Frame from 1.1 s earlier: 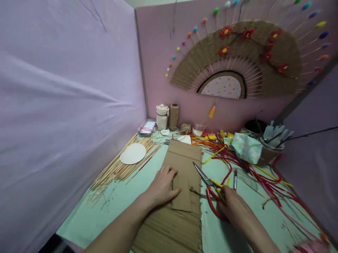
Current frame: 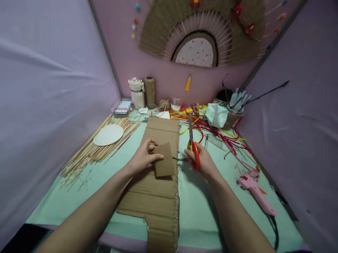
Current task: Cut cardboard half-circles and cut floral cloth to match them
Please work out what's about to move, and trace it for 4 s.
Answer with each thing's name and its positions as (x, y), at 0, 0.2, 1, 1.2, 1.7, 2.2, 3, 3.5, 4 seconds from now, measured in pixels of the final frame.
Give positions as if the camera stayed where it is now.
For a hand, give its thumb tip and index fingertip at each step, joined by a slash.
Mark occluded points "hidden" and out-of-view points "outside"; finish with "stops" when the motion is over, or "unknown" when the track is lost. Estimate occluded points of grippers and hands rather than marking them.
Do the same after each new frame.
red and yellow scissors: (193, 145) (189, 146) (192, 148) (188, 150) (188, 151) stops
small cardboard piece: (164, 160) (168, 161) (165, 113) (167, 119) (169, 124) (170, 125) (171, 126) (168, 128) (171, 129)
left hand: (165, 156)/(158, 147) (173, 158)/(168, 144) (169, 115)/(168, 114) (171, 121)/(171, 118) (173, 125)/(173, 124) (173, 127)/(175, 125) (173, 128)/(176, 127) (175, 127)/(174, 127) (180, 130)/(179, 131)
right hand: (185, 149)/(189, 150) (178, 152)/(185, 151) (189, 145)/(186, 150) (185, 150)/(183, 155) (185, 148)/(183, 156) (187, 149)/(183, 157) (186, 149)/(183, 160) (182, 151)/(184, 162) (188, 149)/(183, 159)

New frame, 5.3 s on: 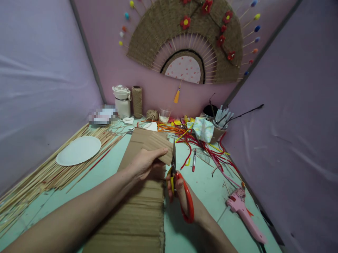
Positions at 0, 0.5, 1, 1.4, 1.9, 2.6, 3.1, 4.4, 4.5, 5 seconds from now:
left hand: (169, 149)/(167, 147) (169, 151)/(168, 152) (167, 148)/(166, 148) (163, 142)/(161, 142) (167, 146)/(164, 145) (167, 146)/(165, 145) (167, 146)/(164, 144) (168, 149)/(164, 145) stops
right hand: (178, 178)/(166, 182) (174, 177)/(169, 185) (171, 174)/(171, 185) (168, 176)/(168, 186) (171, 173)/(169, 185) (170, 175)/(169, 190) (171, 178)/(166, 189) (173, 179)/(164, 188) (172, 179)/(165, 188) (168, 178)/(169, 192)

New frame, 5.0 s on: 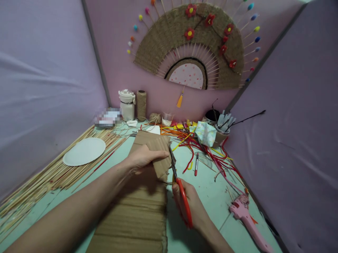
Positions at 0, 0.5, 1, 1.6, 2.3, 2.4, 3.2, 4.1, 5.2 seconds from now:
small cardboard piece: (160, 157) (161, 159) (162, 160) (162, 159) (161, 163) (161, 164) (159, 165) (158, 164) (156, 169)
left hand: (172, 153)/(167, 148) (172, 155)/(167, 151) (173, 158)/(170, 153) (172, 153)/(168, 151) (171, 161)/(169, 159) (171, 160)/(169, 159) (170, 159)/(164, 160) (170, 154)/(165, 158) (171, 162)/(165, 166)
right hand: (172, 181)/(173, 195) (179, 183)/(168, 190) (176, 186)/(168, 190) (171, 181)/(175, 193) (176, 186)/(173, 196) (175, 186)/(173, 197) (178, 189)/(165, 192) (171, 182)/(176, 196) (170, 184)/(178, 197)

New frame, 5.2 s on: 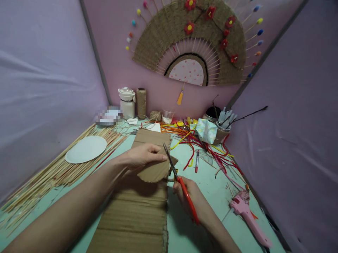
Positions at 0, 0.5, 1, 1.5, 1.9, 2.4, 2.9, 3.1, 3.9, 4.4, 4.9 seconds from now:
red and yellow scissors: (178, 179) (177, 179) (191, 169) (179, 173) (178, 173) (179, 174) (182, 173) (184, 166) (183, 161) (185, 166) (183, 165)
left hand: (170, 158)/(164, 163) (171, 159)/(160, 164) (170, 153)/(165, 159) (170, 153)/(167, 158) (170, 155)/(171, 157) (170, 156)/(174, 159) (171, 157)/(166, 164) (170, 159)/(167, 159) (181, 160)/(180, 166) (187, 163)/(182, 174) (184, 161)/(180, 172)
right hand: (169, 180)/(177, 193) (170, 185)/(175, 191) (192, 164)/(180, 177) (173, 182)/(176, 173) (170, 183)/(177, 175) (173, 179)/(179, 179) (175, 176)/(179, 183) (178, 172)/(182, 175) (194, 164)/(196, 157) (195, 165)/(190, 180) (197, 169)/(189, 186)

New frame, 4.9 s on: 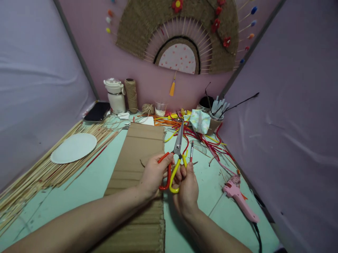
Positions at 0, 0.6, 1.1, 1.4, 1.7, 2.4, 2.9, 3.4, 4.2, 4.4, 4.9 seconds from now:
red and yellow scissors: (176, 157) (175, 156) (196, 155) (194, 156) (187, 157) (174, 158) (174, 157) (174, 157) (175, 161) (180, 159) (184, 157)
small cardboard piece: (149, 161) (149, 161) (154, 156) (155, 153) (151, 135) (153, 137) (154, 139) (155, 141) (155, 143) (154, 142) (159, 147)
left hand: (177, 153)/(173, 164) (179, 161)/(179, 164) (157, 167)/(152, 156) (158, 152)/(153, 153) (155, 139)/(153, 132) (157, 140)/(156, 134) (158, 145)/(158, 137) (159, 146)/(159, 139) (158, 144)/(158, 140) (157, 143)/(157, 139) (162, 148)/(164, 143)
right hand: (190, 160)/(183, 176) (170, 168)/(170, 160) (185, 157)/(187, 156) (181, 159)/(183, 158) (176, 161)/(177, 160) (167, 166)/(174, 162) (169, 164)/(175, 159) (169, 165)/(174, 159) (173, 165)/(176, 171) (173, 162)/(175, 167) (176, 158)/(178, 161)

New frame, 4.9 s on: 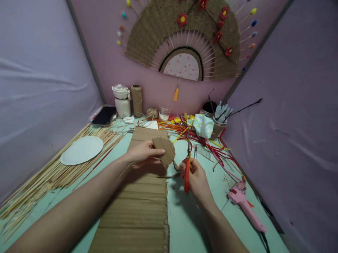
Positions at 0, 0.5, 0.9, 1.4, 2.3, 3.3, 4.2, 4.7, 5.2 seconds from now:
red and yellow scissors: (188, 160) (200, 160) (201, 159) (204, 159) (182, 169) (199, 163) (150, 178) (147, 181) (149, 183)
small cardboard piece: (164, 150) (168, 150) (176, 153) (183, 152) (161, 177) (174, 159) (135, 194) (134, 198) (135, 200)
large cardboard sheet: (144, 193) (144, 193) (144, 193) (144, 193) (144, 195) (148, 170) stops
left hand: (167, 152)/(168, 146) (171, 151)/(171, 147) (174, 153)/(174, 148) (131, 164)/(127, 154) (131, 190)/(134, 180) (136, 169)/(136, 164) (124, 184)/(124, 179) (126, 204)/(129, 189) (133, 221)/(134, 194)
right hand: (180, 161)/(183, 165) (185, 159)/(189, 159) (186, 159)/(192, 160) (190, 157)/(196, 158) (171, 178)/(175, 171) (184, 168)/(190, 163) (146, 195)/(148, 188) (148, 196)/(150, 188) (149, 199)/(151, 189)

